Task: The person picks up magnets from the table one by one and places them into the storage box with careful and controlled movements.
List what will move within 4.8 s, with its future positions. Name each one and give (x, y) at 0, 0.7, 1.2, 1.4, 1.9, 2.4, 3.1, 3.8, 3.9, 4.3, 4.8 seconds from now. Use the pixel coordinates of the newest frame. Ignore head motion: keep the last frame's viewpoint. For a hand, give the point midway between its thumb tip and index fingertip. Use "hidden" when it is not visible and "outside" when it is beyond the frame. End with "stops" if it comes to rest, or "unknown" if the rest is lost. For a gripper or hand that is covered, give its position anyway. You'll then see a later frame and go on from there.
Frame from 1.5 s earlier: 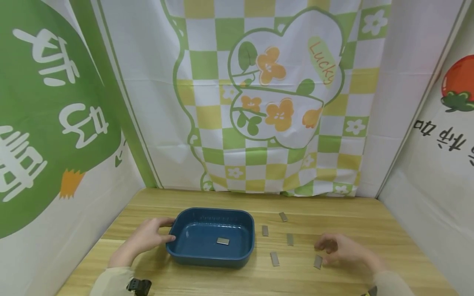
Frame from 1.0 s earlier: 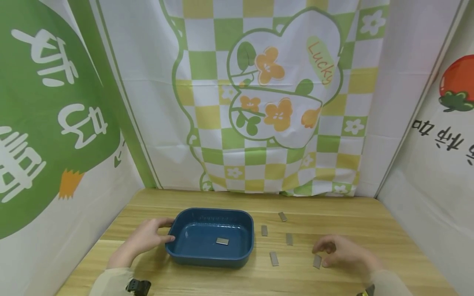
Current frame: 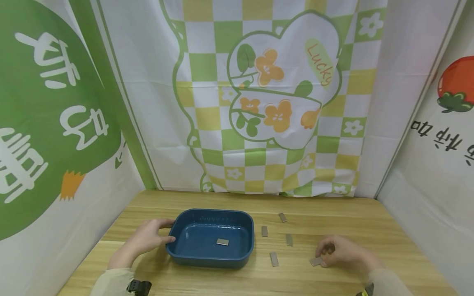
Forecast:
small gray rectangular magnet: (316, 261) (316, 261) (317, 261) (317, 260) (316, 259) (317, 258) (317, 255) (316, 247) (315, 246) (313, 244) (310, 241)
right hand: (312, 256) (312, 256) (313, 256) (313, 256) (313, 255) (313, 254) (314, 251) (311, 244) (311, 244) (310, 242) (305, 238)

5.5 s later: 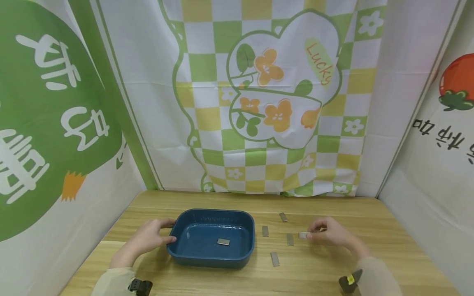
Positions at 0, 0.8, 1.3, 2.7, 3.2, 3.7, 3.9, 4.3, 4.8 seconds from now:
small gray rectangular magnet: (305, 235) (296, 230) (288, 225) (265, 222) (259, 222) (254, 220) (251, 220) (247, 220) (242, 219)
right hand: (301, 233) (292, 227) (284, 223) (262, 221) (255, 219) (251, 219) (248, 218) (245, 218) (239, 217)

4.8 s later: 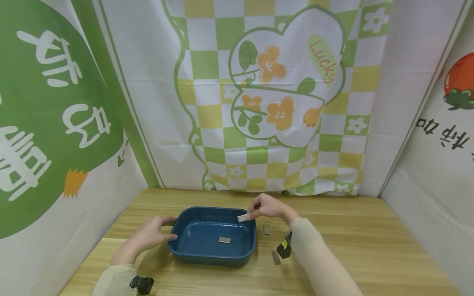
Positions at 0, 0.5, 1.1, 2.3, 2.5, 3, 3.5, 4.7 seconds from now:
small gray rectangular magnet: (243, 218) (236, 218) (229, 219) (217, 220) (216, 221) (214, 221) (212, 223) (224, 237)
right hand: (241, 216) (235, 215) (228, 216) (215, 218) (215, 218) (214, 218) (212, 219) (215, 216)

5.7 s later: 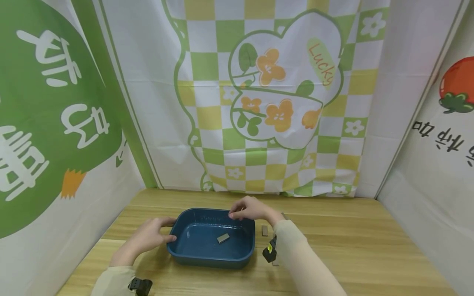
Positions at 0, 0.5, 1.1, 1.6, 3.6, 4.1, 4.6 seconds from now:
right hand: (223, 214) (232, 212) (242, 213) (247, 212) (270, 215) (273, 214) (275, 215)

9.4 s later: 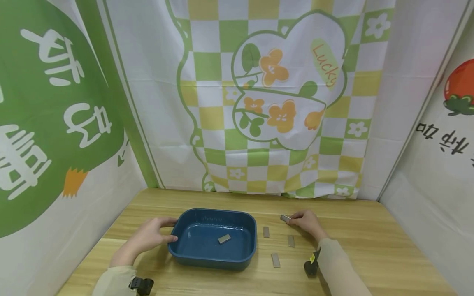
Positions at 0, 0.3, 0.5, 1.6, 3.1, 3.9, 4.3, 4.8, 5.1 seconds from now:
small gray rectangular magnet: (286, 219) (286, 219) (286, 219) (287, 218) (281, 213) (273, 210) (269, 209) (263, 208) (260, 208)
right hand: (282, 219) (282, 219) (282, 219) (283, 216) (278, 212) (269, 209) (266, 208) (260, 207) (258, 206)

